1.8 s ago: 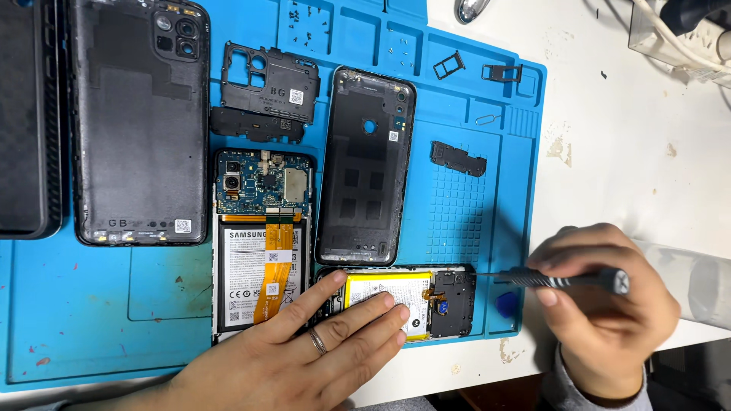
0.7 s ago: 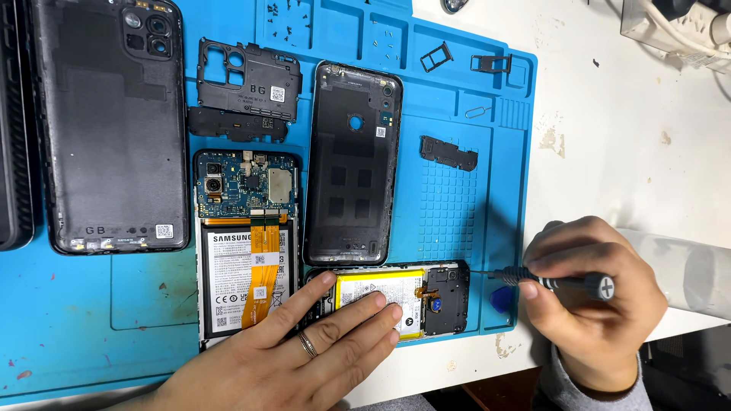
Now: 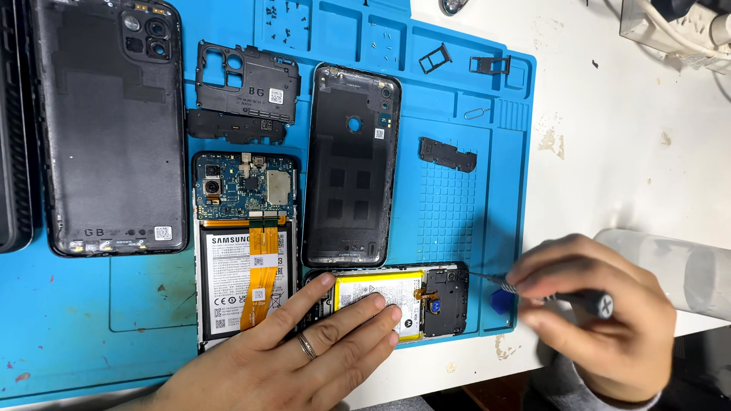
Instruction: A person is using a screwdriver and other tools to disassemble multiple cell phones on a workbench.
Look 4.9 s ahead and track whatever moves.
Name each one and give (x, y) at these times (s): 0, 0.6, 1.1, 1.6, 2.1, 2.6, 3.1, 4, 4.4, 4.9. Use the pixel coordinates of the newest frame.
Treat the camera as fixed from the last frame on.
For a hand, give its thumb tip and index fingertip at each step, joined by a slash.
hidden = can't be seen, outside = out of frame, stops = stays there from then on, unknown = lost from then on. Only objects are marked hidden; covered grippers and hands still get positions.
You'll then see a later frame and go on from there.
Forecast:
right hand: (519, 311)/(524, 293) (539, 312)/(544, 293) (528, 310)/(563, 288) (532, 317)/(529, 298) (555, 296)/(533, 290) (545, 314)/(551, 295) (529, 308)/(546, 285) (525, 312)/(529, 305) (542, 318)/(526, 307) (555, 293)/(547, 276)

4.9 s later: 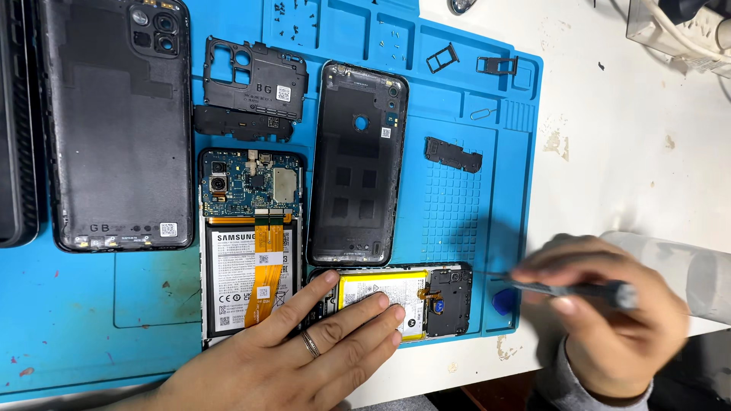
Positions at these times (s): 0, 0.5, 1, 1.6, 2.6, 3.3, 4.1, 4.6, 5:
black precision screwdriver: (560, 290) (536, 308) (532, 307) (539, 304) (539, 305) (532, 290) (531, 297) (599, 328) (544, 355)
left hand: (360, 397)/(401, 333) (359, 396)/(400, 335) (360, 397)/(401, 334) (359, 393)/(399, 335) (359, 399)/(401, 336) (361, 398)/(400, 335) (361, 407)/(400, 335) outside/(402, 341) outside/(404, 342)
right hand: (558, 293)/(551, 276) (520, 313)/(531, 296) (514, 310)/(525, 294) (519, 315)/(519, 290) (522, 316)/(513, 304) (537, 298)/(537, 281) (523, 309)/(507, 280) (603, 342)/(600, 309) (536, 368)/(553, 346)

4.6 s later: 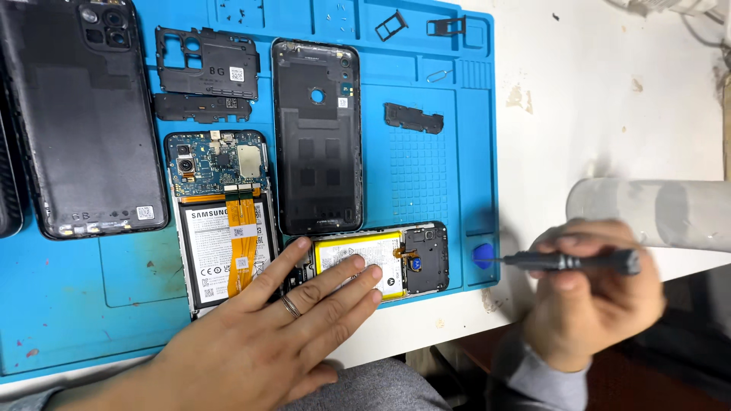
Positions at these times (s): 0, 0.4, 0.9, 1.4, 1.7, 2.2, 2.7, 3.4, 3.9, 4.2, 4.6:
black precision screwdriver: (564, 263) (521, 298) (525, 306) (523, 320) (501, 321) (493, 316) (483, 321) (491, 312) (492, 312) (487, 312) (492, 319)
right hand: (566, 272)/(567, 247) (514, 309)/(532, 290) (528, 317)/(538, 300) (528, 337)/(533, 314) (502, 332)/(513, 316) (492, 321)/(506, 310) (509, 337)/(479, 329) (506, 322)/(504, 307) (502, 329)/(521, 313) (503, 326)/(488, 314) (475, 315)/(513, 317)

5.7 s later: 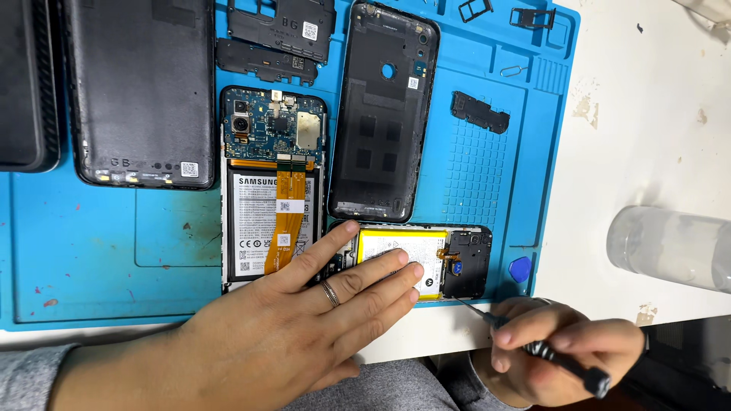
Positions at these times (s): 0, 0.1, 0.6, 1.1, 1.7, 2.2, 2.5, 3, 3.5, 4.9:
black precision screwdriver: (535, 347) (533, 346) (533, 341) (534, 346) (536, 334) (534, 322) (540, 338) (524, 337) (516, 339) (524, 330)
right hand: (500, 348)/(571, 346) (565, 343)/(558, 350) (543, 360)/(529, 340) (546, 367)/(552, 347) (554, 352)/(559, 339) (535, 333)/(554, 304) (538, 354)/(537, 321) (520, 348)/(516, 321) (515, 347)/(520, 339) (532, 344)/(535, 330)

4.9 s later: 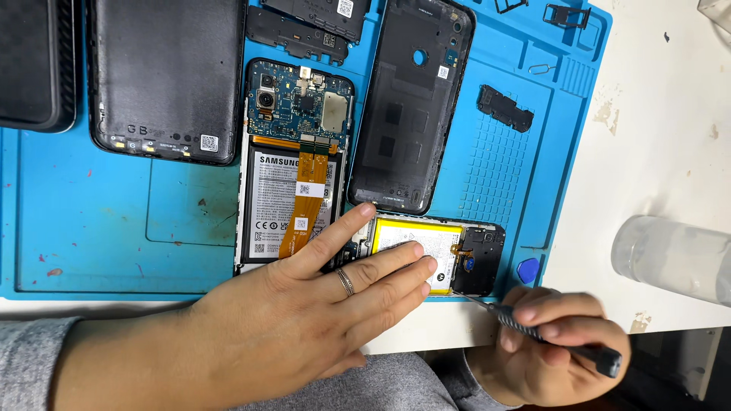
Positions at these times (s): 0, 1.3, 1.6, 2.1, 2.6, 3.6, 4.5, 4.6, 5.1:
black precision screwdriver: (541, 335) (536, 351) (542, 340) (545, 333) (549, 333) (552, 341) (521, 344) (502, 340) (597, 260)
left hand: (368, 365)/(432, 284) (372, 363)/(432, 286) (373, 369)/(432, 288) (371, 370)/(431, 290) (372, 370)/(433, 290) (370, 368)/(431, 288) (389, 368)/(451, 297) (405, 368)/(459, 299) (465, 321)/(493, 251)
right hand: (552, 350)/(550, 335) (538, 382)/(534, 360) (553, 349)/(564, 341) (550, 351)/(560, 332) (550, 346)/(574, 333) (559, 351)/(551, 328) (508, 344)/(525, 355) (483, 335)/(503, 352) (599, 268)/(611, 279)

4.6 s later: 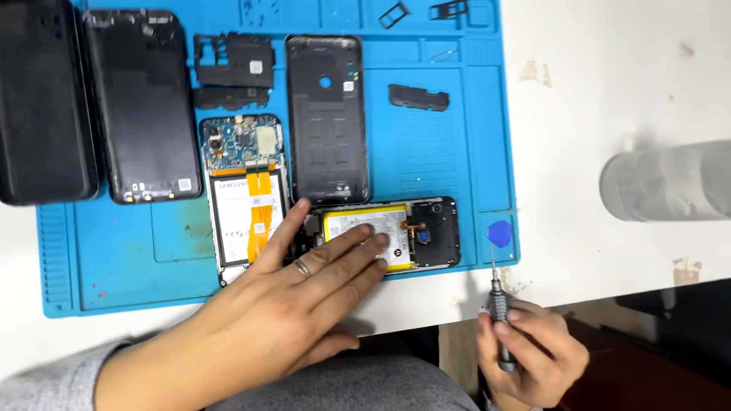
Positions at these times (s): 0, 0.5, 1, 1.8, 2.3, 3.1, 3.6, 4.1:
black precision screwdriver: (501, 319) (566, 215) (559, 207) (501, 161) stops
blue plastic pry pick: (499, 233) (499, 233) (499, 233) (499, 233) (495, 233) (476, 277) (450, 269) (429, 285)
left hand: (366, 340)/(383, 266) (407, 289)/(407, 220) (399, 286)/(403, 239) (386, 286)/(392, 235) (388, 289)/(393, 237) (392, 283)/(403, 237) (388, 280)/(397, 236) (382, 276)/(386, 235)
right hand: (480, 317)/(498, 328) (564, 221)/(575, 228) (553, 222)/(584, 207) (528, 237)/(526, 237) (497, 240)/(509, 223) (483, 273)/(496, 276) (452, 287)/(465, 267) (437, 284)/(442, 283)

